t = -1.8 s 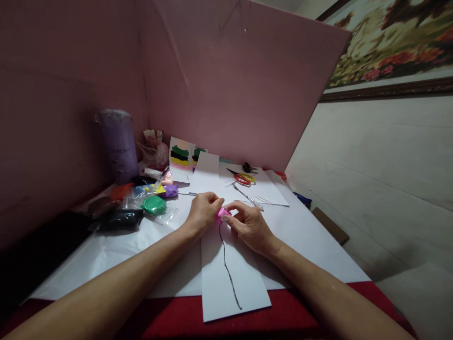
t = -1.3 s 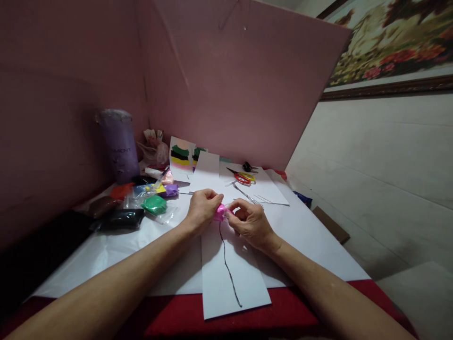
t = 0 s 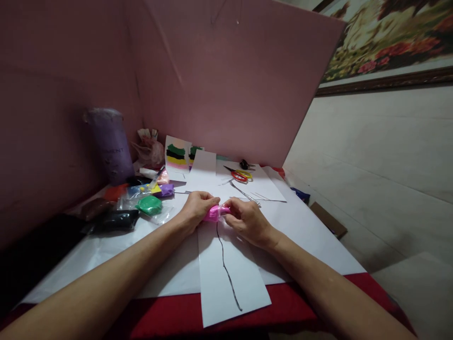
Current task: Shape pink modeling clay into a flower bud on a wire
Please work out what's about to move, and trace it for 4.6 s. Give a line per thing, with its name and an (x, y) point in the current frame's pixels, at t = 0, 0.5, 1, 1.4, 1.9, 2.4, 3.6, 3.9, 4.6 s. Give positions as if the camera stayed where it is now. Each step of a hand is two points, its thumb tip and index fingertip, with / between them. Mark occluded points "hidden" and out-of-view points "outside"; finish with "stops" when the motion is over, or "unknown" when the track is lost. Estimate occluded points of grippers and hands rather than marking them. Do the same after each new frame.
left hand: (224, 198)/(216, 205) (223, 194)/(216, 203) (217, 192)/(213, 200) (218, 195)/(214, 203) (223, 198)/(217, 205) (218, 194)/(212, 202) (220, 195)/(214, 204) (219, 194)/(214, 202) (218, 190)/(209, 200)
right hand: (229, 215)/(227, 216) (230, 218)/(228, 220) (221, 211)/(219, 209) (218, 214)/(215, 212) (219, 215)/(219, 216) (220, 213)/(219, 209) (218, 209)/(222, 212) (220, 213)/(222, 210) (228, 199)/(227, 197)

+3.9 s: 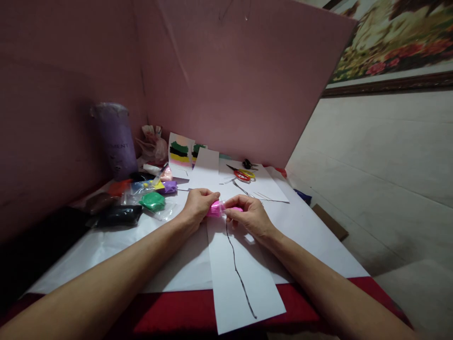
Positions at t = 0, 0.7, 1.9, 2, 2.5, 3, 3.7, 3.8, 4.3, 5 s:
clear bag of pink clay: (216, 208) (214, 206) (216, 202) (217, 203) (220, 198) (223, 200) (223, 210) (224, 209) (226, 211) (227, 212)
small piece of pink clay: (236, 210) hidden (244, 206) (244, 206) (250, 201) (249, 199) (246, 197) (248, 198) hidden hidden
left hand: (222, 193)/(217, 201) (222, 189)/(213, 198) (221, 183)/(213, 197) (224, 184)/(216, 197) (226, 190)/(220, 186) (230, 203)/(222, 193) (237, 202)/(232, 198) (236, 201)/(232, 195) (231, 203)/(232, 203) (231, 207)/(233, 209)
right hand: (224, 211)/(225, 209) (232, 198)/(231, 196) (226, 202)/(230, 201) (225, 204)/(228, 206) (237, 193)/(241, 201) (232, 193)/(233, 197) (234, 195)/(234, 193) (235, 195)/(234, 198) (236, 197)/(236, 203) (237, 197)/(236, 204)

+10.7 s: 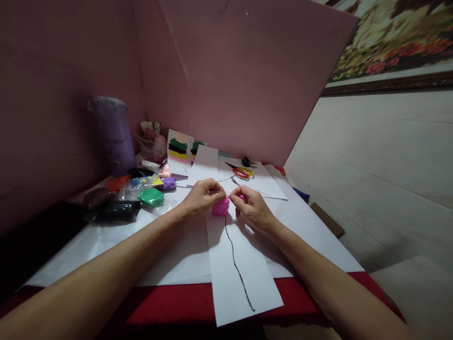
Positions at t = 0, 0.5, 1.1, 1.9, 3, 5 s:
clear bag of pink clay: (221, 206) (223, 206) (225, 203) (226, 205) (223, 211) (150, 166)
left hand: (224, 196)/(223, 196) (225, 196)/(225, 195) (224, 192)/(221, 195) (225, 192)/(222, 194) (227, 197)/(224, 198) (176, 162)/(174, 164)
right hand: (230, 196)/(232, 202) (230, 196)/(232, 200) (231, 193)/(232, 197) (231, 193)/(233, 198) (227, 197)/(229, 201) (236, 190)/(235, 187)

